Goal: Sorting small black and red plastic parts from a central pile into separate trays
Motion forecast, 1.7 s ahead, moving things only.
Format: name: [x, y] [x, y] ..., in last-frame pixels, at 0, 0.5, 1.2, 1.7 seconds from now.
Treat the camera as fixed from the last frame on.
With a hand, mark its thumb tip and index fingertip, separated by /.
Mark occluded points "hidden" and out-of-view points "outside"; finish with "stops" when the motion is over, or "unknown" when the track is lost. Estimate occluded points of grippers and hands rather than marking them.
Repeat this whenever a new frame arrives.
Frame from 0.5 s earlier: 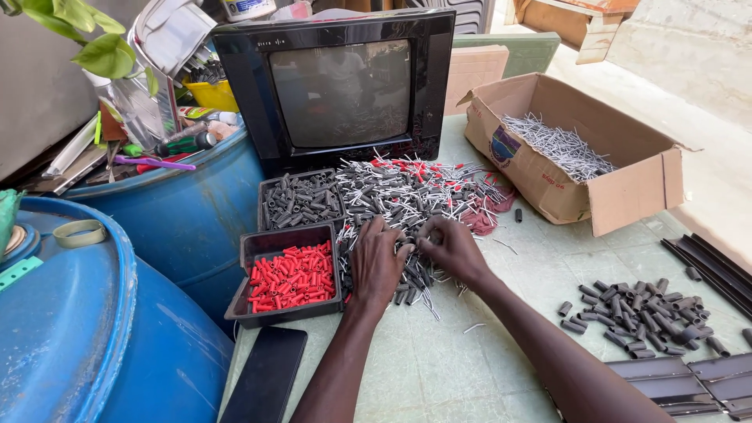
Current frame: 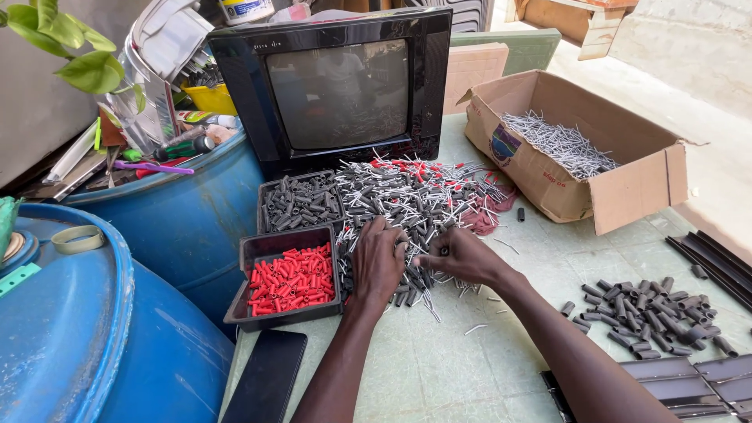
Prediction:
small black plastic sleeves: hidden hidden [383, 245] [394, 268]
left hand: [403, 248]/[404, 245] [402, 249]/[403, 246] [372, 222]/[385, 223] [395, 285]/[405, 275]
right hand: [417, 264]/[433, 271] [419, 240]/[436, 256] [435, 223]/[422, 233] [411, 266]/[424, 279]

